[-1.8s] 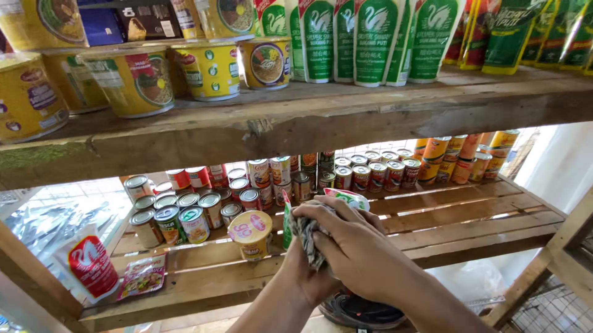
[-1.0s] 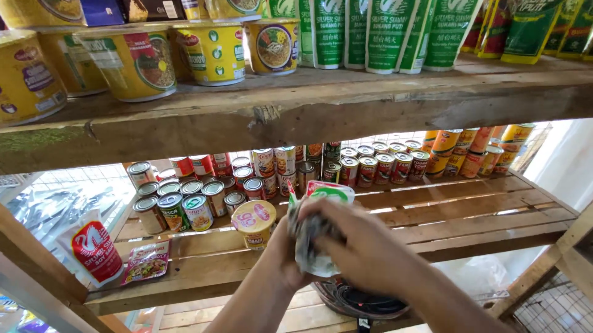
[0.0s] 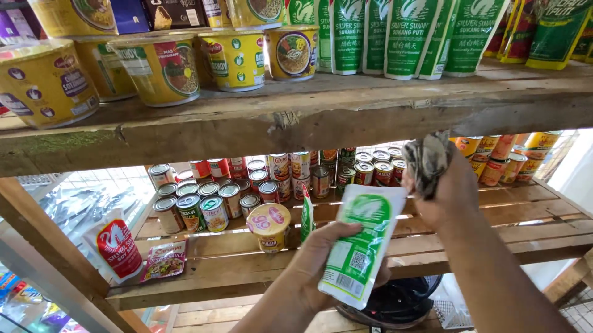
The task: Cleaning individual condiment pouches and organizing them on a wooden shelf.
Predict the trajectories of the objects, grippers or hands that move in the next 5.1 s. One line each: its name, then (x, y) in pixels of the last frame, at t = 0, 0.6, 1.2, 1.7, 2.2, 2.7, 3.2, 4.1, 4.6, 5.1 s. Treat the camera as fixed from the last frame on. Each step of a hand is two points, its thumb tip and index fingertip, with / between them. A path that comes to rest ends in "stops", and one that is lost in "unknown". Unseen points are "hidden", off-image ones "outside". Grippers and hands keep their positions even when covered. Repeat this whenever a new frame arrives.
gray cleaning rag: (428, 162) (325, 225) (324, 225) (312, 243) (352, 191) hidden hidden (364, 227) (479, 60) (457, 56)
green and white vinegar pouch: (361, 242) (341, 244) (342, 237) (341, 205) (357, 258) (357, 239) (323, 213) (341, 214) (340, 196) (340, 196)
green and white vinegar pouch: (438, 39) (438, 39) (438, 39) (438, 39) (438, 39) (438, 39) (438, 39) (438, 39) (438, 39) (456, 15)
left hand: (359, 221)/(386, 233) (316, 209)/(342, 212) (323, 205)/(345, 204) (322, 198)/(353, 203) (339, 201)/(368, 219) (356, 205)/(364, 203) (304, 182)/(317, 198) (345, 234)/(331, 214) (379, 222)/(377, 223) (377, 218)/(380, 222)
right hand: (439, 138)/(421, 148) (321, 230)/(317, 212) (314, 222)/(313, 198) (313, 243)/(309, 212) (343, 189)/(357, 177) (387, 183)/(354, 196) (331, 229)/(318, 234) (344, 228)/(363, 221) (476, 39)/(479, 34) (454, 41)/(476, 25)

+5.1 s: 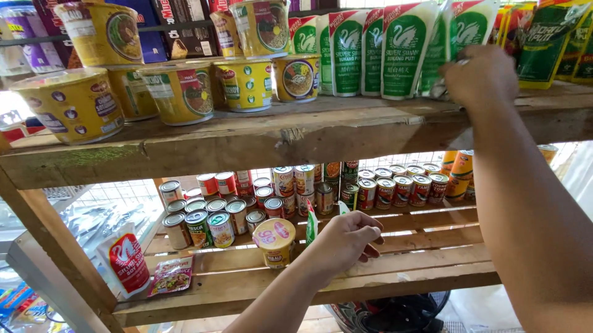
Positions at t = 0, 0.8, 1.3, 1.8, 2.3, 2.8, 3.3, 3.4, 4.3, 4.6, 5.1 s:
gray cleaning rag: (443, 85) (435, 254) (354, 238) (350, 229) (340, 244) (337, 242) (401, 202) (400, 226) (330, 206) (325, 250) (374, 198)
green and white vinegar pouch: (435, 54) (366, 247) (363, 261) (352, 254) (355, 253) (369, 220) (366, 255) (357, 239) (343, 256) (340, 227) (351, 254)
left hand: (376, 229)/(380, 233) (364, 239)/(379, 237) (337, 232)/(365, 235) (333, 224)/(361, 225) (342, 221)/(364, 228) (344, 217)/(369, 223) (348, 230)/(378, 240) (338, 217)/(373, 228) (328, 220)/(358, 224) (319, 212)/(355, 212) (337, 218)/(372, 221)
right hand: (439, 73)/(458, 59) (411, 233)/(405, 234) (350, 232)/(343, 219) (343, 226)/(338, 215) (339, 238)/(334, 230) (339, 230)/(337, 220) (392, 190)/(395, 196) (386, 191)/(374, 196) (334, 207)/(326, 190) (311, 253)/(296, 237) (362, 197)/(359, 192)

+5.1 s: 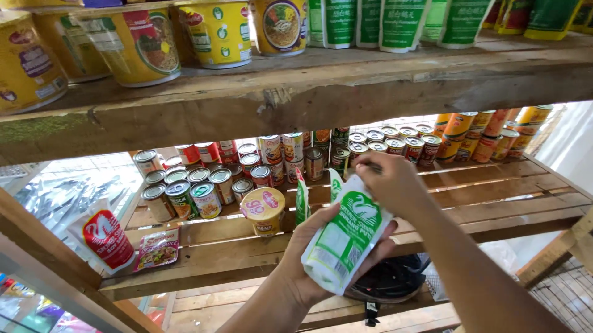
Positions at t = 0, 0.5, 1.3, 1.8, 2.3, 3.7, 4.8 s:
gray cleaning rag: (371, 168) (411, 231) (436, 181) (450, 152) (477, 36) (341, 189) (390, 160)
green and white vinegar pouch: (348, 236) (354, 241) (370, 186) (366, 200) stops
green and white vinegar pouch: (463, 20) (463, 20) (463, 20) (463, 20) outside (339, 215) (335, 193)
left hand: (331, 194)/(371, 196) (349, 218)/(382, 218) (347, 236)/(351, 241) (358, 229)/(365, 236) (365, 210)/(368, 228) (334, 204)/(340, 182) (297, 213)/(312, 192)
right hand: (358, 168)/(354, 161) (378, 224)/(372, 228) (375, 175)/(381, 168) (433, 120)/(430, 126) (473, 1)/(499, 9) (345, 185)/(342, 165) (401, 131)/(377, 129)

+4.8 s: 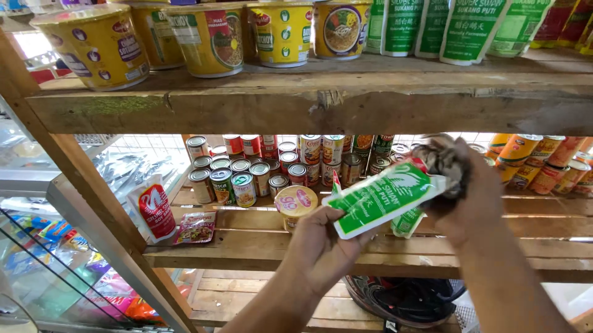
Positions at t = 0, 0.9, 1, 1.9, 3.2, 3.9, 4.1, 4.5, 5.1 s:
gray cleaning rag: (445, 171) (297, 249) (301, 253) (349, 256) (499, 50) (439, 283) (484, 225) (445, 195) (555, 163)
green and white vinegar pouch: (385, 197) (314, 205) (321, 210) (254, 215) (262, 204) stops
green and white vinegar pouch: (471, 30) (471, 30) (471, 30) (471, 30) (489, 12) (441, 223) (403, 232) (408, 237) (552, 222)
left hand: (342, 211)/(358, 193) (298, 205)/(335, 209) (295, 207)/(340, 209) (264, 214)/(249, 190) (348, 170)/(362, 202) (421, 225)/(429, 191) (384, 229)/(401, 202) (390, 235)/(418, 214) (502, 217)/(529, 199)
right hand: (462, 144)/(434, 138) (310, 247)/(291, 227) (309, 258)/(290, 250) (344, 248)/(337, 246) (499, 10)/(521, 11) (446, 234)/(427, 234) (492, 189)/(465, 193) (426, 191)/(426, 189) (542, 160)/(544, 152)

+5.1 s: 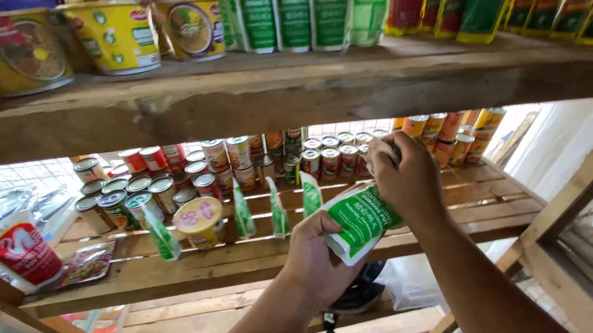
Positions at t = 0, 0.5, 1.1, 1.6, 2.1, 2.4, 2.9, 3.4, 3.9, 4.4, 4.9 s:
gray cleaning rag: (385, 153) (417, 165) (470, 172) (265, 208) (156, 225) outside (147, 243) (68, 310) (107, 223) (304, 28) (301, 3)
green and white vinegar pouch: (361, 220) (386, 210) (407, 181) (281, 185) (222, 257) (180, 232) (137, 286) (94, 222) (111, 236) (121, 250) (121, 250)
left hand: (337, 218)/(364, 193) (402, 188)/(419, 180) (395, 183)/(386, 178) (259, 195)/(294, 184) (165, 227)/(188, 223) (115, 236)/(148, 237) (41, 284)/(99, 269) (71, 246)/outside (80, 236)/(5, 221) (71, 201)/(29, 161) (207, 138)/(172, 75)
right hand: (373, 152)/(376, 143) (415, 163)/(405, 159) (464, 150)/(442, 125) (272, 219)/(268, 170) (160, 223)/(158, 209) outside/(13, 327) (147, 241)/(135, 224) (65, 304)/(61, 287) (113, 213)/(106, 183) outside outside

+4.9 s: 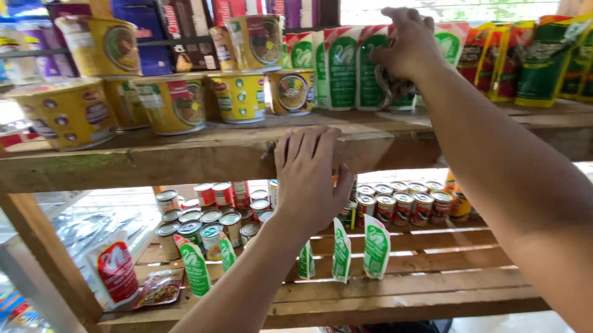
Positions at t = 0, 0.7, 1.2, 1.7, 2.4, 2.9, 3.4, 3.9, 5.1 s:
gray cleaning rag: (394, 83) (382, 75) (400, 67) (446, 141) (527, 270) (464, 252) (398, 243) (380, 214) (356, 232)
green and white vinegar pouch: (342, 68) (344, 67) (366, 74) (409, 172) (415, 292) (401, 292) (387, 284) (383, 280) (331, 268)
pair of green vinegar pouches: (385, 68) (384, 69) (382, 70) (424, 139) (501, 263) (456, 258) stops
left hand: (344, 170)/(334, 129) (340, 172)/(332, 130) (344, 170)/(334, 131) (427, 213)/(398, 180) (423, 274)/(430, 293) (407, 288)/(411, 289) (387, 277)/(391, 258) (364, 248)/(386, 245) (321, 252)/(346, 265)
right hand: (371, 57)/(388, 8) (365, 41)/(372, 30) (398, 42)/(402, 42) unknown

